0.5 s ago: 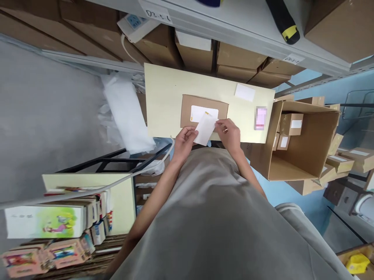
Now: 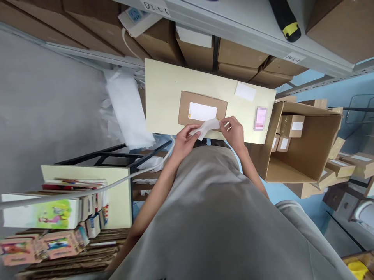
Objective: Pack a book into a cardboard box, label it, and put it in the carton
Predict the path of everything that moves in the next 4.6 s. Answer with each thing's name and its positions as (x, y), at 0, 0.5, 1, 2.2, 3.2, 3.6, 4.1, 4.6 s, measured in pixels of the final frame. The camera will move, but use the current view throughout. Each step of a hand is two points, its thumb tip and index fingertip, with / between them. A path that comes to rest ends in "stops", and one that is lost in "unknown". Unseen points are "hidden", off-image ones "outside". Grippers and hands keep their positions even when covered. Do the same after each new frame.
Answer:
white adhesive label: (207, 128) (204, 125) (194, 132) (201, 114) stops
left hand: (203, 133)/(199, 128) (196, 121)/(190, 121) (185, 126)/(184, 126) (191, 108)/(191, 109) (191, 108)/(192, 109) (191, 108)/(192, 109) (196, 108)/(191, 107) (204, 123)/(208, 111)
right hand: (220, 123)/(220, 125) (220, 130)/(221, 132) (209, 133)/(211, 137) (216, 114)/(216, 117) (216, 115)/(217, 118) (216, 115)/(217, 117) (215, 111)/(217, 113) (202, 121)/(204, 108)

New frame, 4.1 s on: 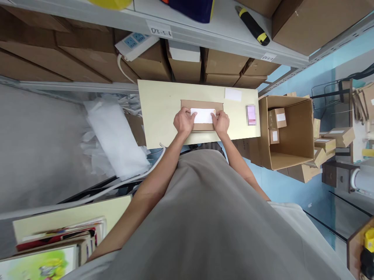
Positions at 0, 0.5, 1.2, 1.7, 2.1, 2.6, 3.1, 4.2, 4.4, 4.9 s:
small brown cardboard box: (202, 116) (202, 116) (202, 116) (202, 116) (202, 116) (202, 116) (202, 116) (232, 129) (266, 128) (292, 148)
white adhesive label: (203, 116) (202, 115) (202, 115) (202, 115) (202, 115) (202, 115) (202, 115) (238, 123) (273, 124) (298, 144)
left hand: (195, 113)/(191, 113) (206, 124)/(206, 113) (197, 121)/(195, 109) (197, 121)/(194, 109) (204, 126)/(202, 115) (202, 127)/(194, 114) (190, 136)/(171, 124) (222, 127)/(215, 121) (261, 125)/(256, 114) (287, 138)/(282, 134)
right hand: (212, 113)/(214, 114) (203, 123)/(202, 112) (205, 119)/(210, 110) (205, 120)/(210, 110) (204, 123)/(205, 113) (209, 129)/(215, 119) (216, 131)/(225, 127) (245, 134)/(242, 133) (276, 137)/(268, 137) (298, 153)/(288, 155)

